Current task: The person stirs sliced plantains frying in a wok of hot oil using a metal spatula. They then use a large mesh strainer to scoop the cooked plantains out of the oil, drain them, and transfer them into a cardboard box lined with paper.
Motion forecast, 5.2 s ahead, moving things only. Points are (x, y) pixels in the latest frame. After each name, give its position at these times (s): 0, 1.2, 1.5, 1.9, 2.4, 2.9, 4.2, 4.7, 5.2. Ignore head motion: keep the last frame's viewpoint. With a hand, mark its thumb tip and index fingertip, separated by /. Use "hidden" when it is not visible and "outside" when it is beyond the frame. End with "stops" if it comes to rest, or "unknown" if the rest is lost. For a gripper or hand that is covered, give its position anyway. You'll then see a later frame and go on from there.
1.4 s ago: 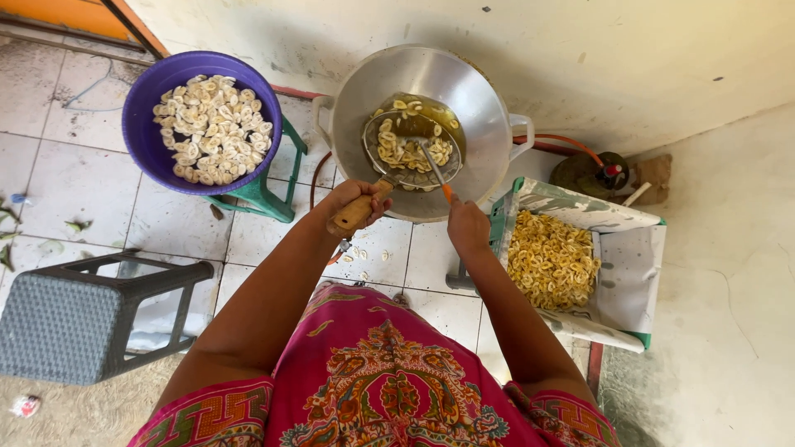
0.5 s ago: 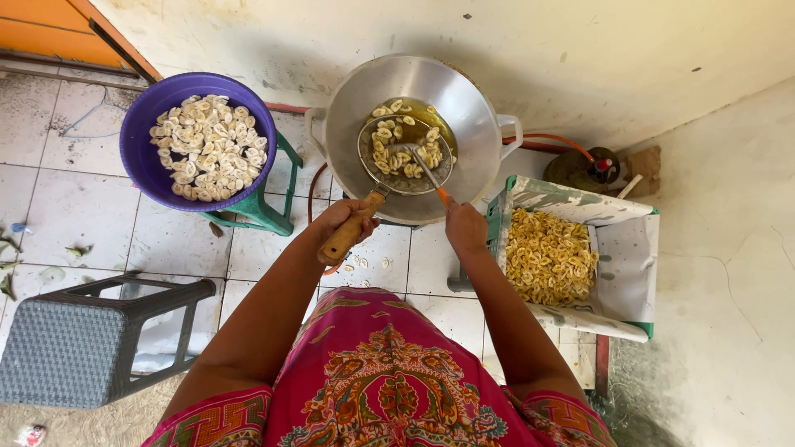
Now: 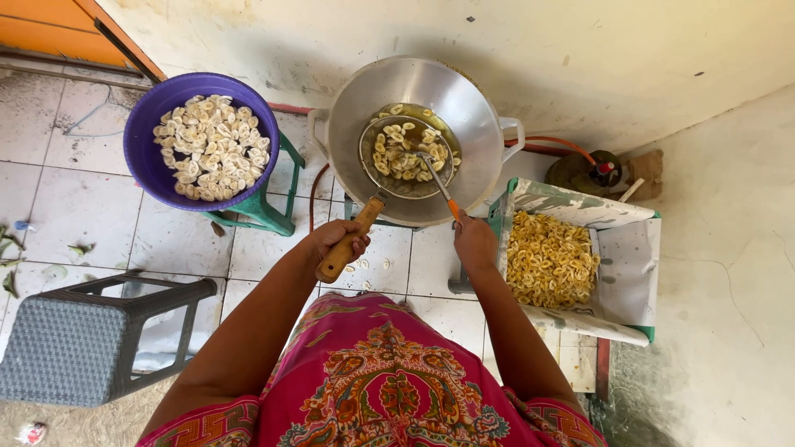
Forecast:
mesh strainer with wooden handle: (384, 191) (388, 187) (370, 170) (341, 160) (330, 157) (338, 177) (405, 192) (391, 195) (383, 205)
metal spatula with orange handle: (441, 185) (450, 182) (489, 166) (442, 192) (420, 211) (479, 185) (479, 170) (473, 176) (481, 170)
batch of frying plantain slices: (407, 151) (411, 145) (403, 122) (374, 104) (362, 105) (370, 145) (432, 152) (421, 145) (412, 153)
left hand: (363, 228)/(365, 234) (369, 240)/(367, 239) (340, 239)/(341, 231) (319, 234)/(320, 222) (307, 232)/(307, 220) (308, 230)/(310, 228) (383, 242)/(382, 243) (361, 263)/(362, 256) (367, 276)/(366, 260)
right hand: (457, 223)/(459, 210) (468, 228)/(471, 212) (505, 228)/(510, 212) (463, 236)/(466, 218) (455, 251)/(445, 237) (502, 234)/(501, 219) (493, 214)/(498, 202) (498, 235)/(503, 219) (509, 235)/(513, 219)

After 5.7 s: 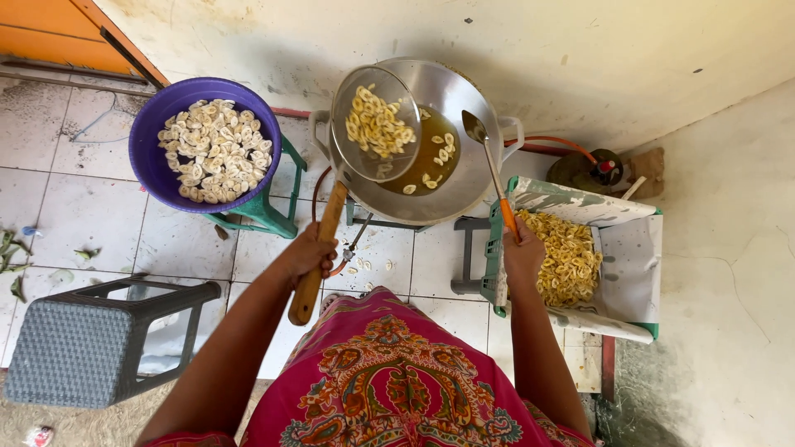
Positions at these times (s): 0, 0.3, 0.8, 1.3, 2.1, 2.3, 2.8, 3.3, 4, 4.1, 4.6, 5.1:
mesh strainer with wooden handle: (345, 170) (332, 157) (381, 178) (404, 186) (391, 173) (390, 165) (365, 149) (361, 145) (368, 193) (375, 194) (395, 173) (398, 177)
metal spatula with orange handle: (493, 171) (487, 172) (492, 167) (457, 144) (478, 210) (464, 228) (437, 202) (426, 193) (480, 157) (485, 150) (462, 140) (424, 161)
batch of frying plantain slices: (378, 124) (360, 125) (406, 154) (421, 149) (413, 144) (413, 140) (394, 120) (395, 117) (394, 175) (399, 178) (414, 161) (409, 152)
left hand: (335, 244)/(332, 231) (326, 220)/(321, 210) (374, 206)/(371, 208) (392, 217)/(388, 220) (369, 207)/(367, 210) (364, 196)/(362, 199) (334, 183)/(333, 188) (324, 184)/(322, 186) (340, 208)/(341, 213) (358, 199)/(357, 204) (396, 171)/(398, 177) (386, 193)/(389, 201)
right hand: (509, 231)/(517, 218) (500, 229)/(508, 217) (502, 220)/(509, 210) (464, 178)/(470, 167) (517, 262)/(515, 245) (493, 270)/(488, 257) (458, 257)/(461, 243) (440, 235)/(445, 224) (492, 204)/(497, 194) (496, 200)/(502, 189) (469, 176)/(475, 165) (438, 200)/(442, 185)

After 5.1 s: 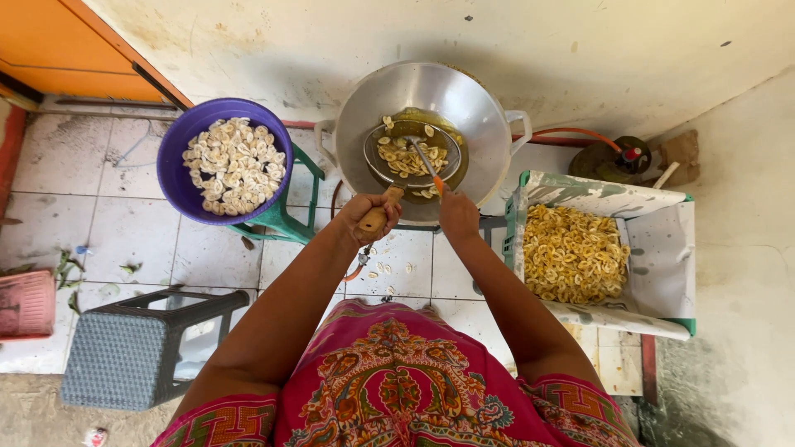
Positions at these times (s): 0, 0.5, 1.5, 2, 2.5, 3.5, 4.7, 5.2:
mesh strainer with wooden handle: (400, 181) (396, 187) (390, 188) (388, 189) (382, 179) (397, 184) (352, 148) (346, 164)
metal spatula with orange handle: (427, 164) (456, 157) (440, 169) (438, 174) (480, 165) (465, 142) (448, 229) (430, 205)
batch of frying plantain slices: (410, 156) (411, 155) (409, 148) (409, 155) (414, 158) (427, 151) (386, 93) (381, 113)
left hand: (389, 198)/(393, 206) (383, 212)/(387, 217) (371, 217)/(376, 224) (369, 220)/(371, 229) (360, 193)/(360, 200) (376, 204)/(379, 211) (322, 213)/(328, 203) (317, 228)/(320, 218)
right hand: (444, 202)/(447, 186) (468, 196)/(475, 181) (456, 208)/(459, 194) (456, 213)/(460, 199) (488, 211)/(496, 201) (476, 187)/(483, 176) (480, 276)/(478, 259) (456, 255)/(458, 240)

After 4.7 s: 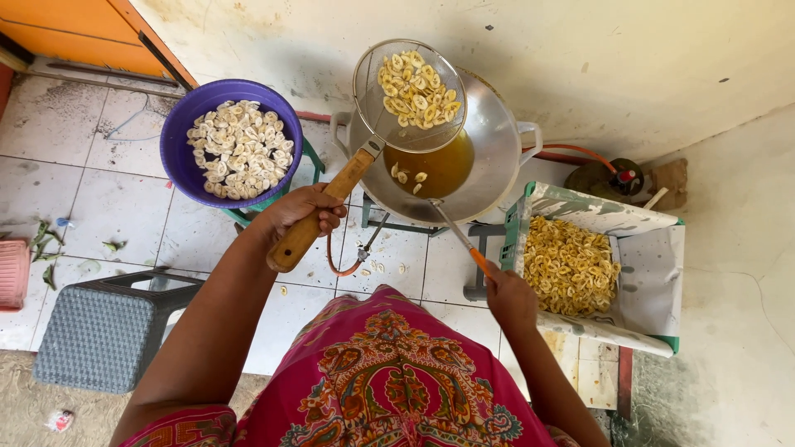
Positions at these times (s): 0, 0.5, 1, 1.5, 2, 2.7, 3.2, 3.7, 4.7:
mesh strainer with wooden handle: (376, 142) (369, 157) (361, 170) (380, 187) (414, 184) (440, 181) (437, 187) (432, 183) (380, 154)
metal spatula with orange handle: (457, 231) (441, 206) (456, 197) (496, 171) (509, 170) (520, 184) (499, 169) (473, 155) (474, 200)
batch of frying plantain slices: (416, 91) (409, 109) (403, 128) (415, 168) (442, 164) (463, 155) (459, 152) (451, 148) (414, 101)
left hand: (340, 202)/(345, 194) (334, 217)/(336, 208) (326, 225)/(331, 217) (345, 213)/(348, 217) (402, 196)/(401, 203) (434, 197)/(430, 196) (425, 207)/(425, 210) (424, 199)/(425, 202) (360, 219)/(358, 206)
right hand: (486, 279)/(484, 263) (463, 257)/(465, 243) (469, 241)/(473, 230) (503, 219)/(509, 210) (511, 216)/(518, 208) (524, 238)/(531, 227) (510, 217)/(515, 204) (484, 194)/(489, 181) (502, 242)/(502, 235)

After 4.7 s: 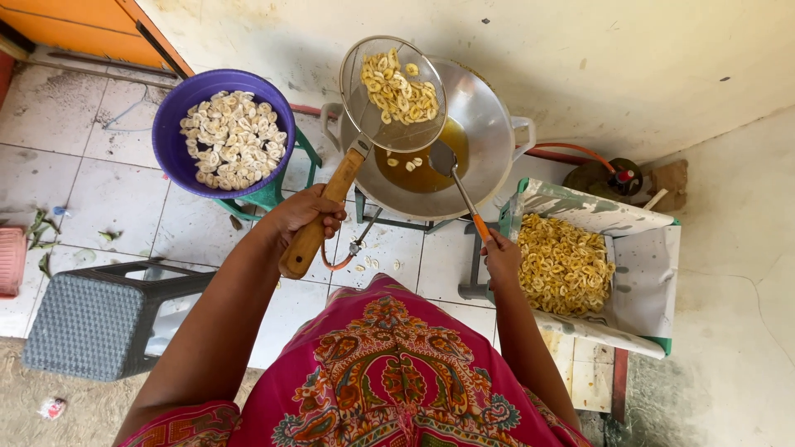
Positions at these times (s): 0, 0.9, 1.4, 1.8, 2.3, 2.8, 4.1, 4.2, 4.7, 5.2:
mesh strainer with wooden handle: (364, 143) (355, 142) (351, 164) (367, 173) (405, 161) (407, 162) (352, 153) (352, 157) (398, 176) (403, 190)
metal spatula with orange handle: (463, 194) (431, 206) (478, 191) (500, 181) (494, 162) (486, 144) (494, 175) (491, 175) (471, 168) (445, 189)
batch of frying plantain slices: (399, 89) (398, 93) (392, 130) (402, 157) (441, 144) (441, 142) (392, 129) (393, 136) (424, 142) (412, 149)
left hand: (342, 209)/(342, 195) (324, 205)/(326, 192) (319, 211)/(323, 204) (342, 186)/(341, 189) (381, 174)/(380, 180) (377, 176)/(380, 183) (313, 185)/(319, 184) (316, 188)/(320, 188) (380, 217)/(378, 218) (386, 240)/(394, 245)
right hand: (491, 236)/(491, 230) (458, 247)/(458, 239) (490, 238)/(492, 231) (508, 230)/(509, 224) (494, 201)/(500, 195) (486, 188)/(493, 180) (500, 225)/(506, 217) (497, 224)/(502, 216) (482, 217)/(486, 209) (461, 235)/(466, 222)

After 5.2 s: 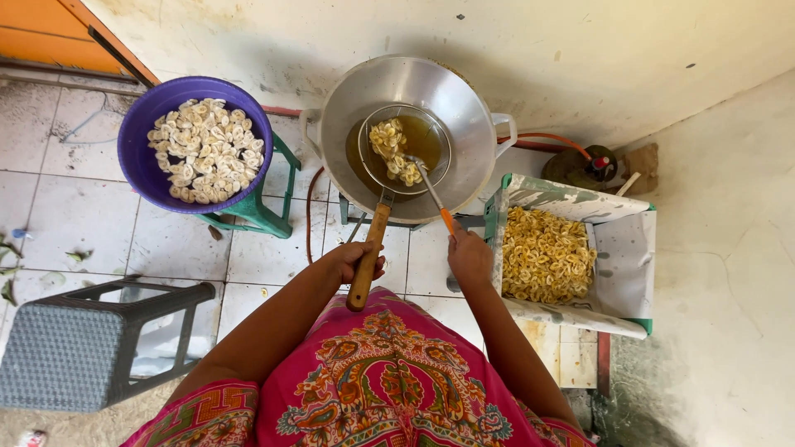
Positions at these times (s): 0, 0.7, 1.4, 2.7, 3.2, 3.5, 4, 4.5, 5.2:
metal spatula with orange handle: (432, 191) (414, 196) (427, 177) (430, 197) (425, 169) (422, 190) (410, 178) (427, 180) (430, 179)
right hand: (451, 237)/(455, 223) (435, 240)/(442, 226) (443, 225)/(451, 207) (457, 241)/(459, 221) (438, 208)/(444, 193) (447, 230)/(448, 210) (428, 218)/(431, 200) (442, 221)/(448, 204) (449, 216)/(451, 197)

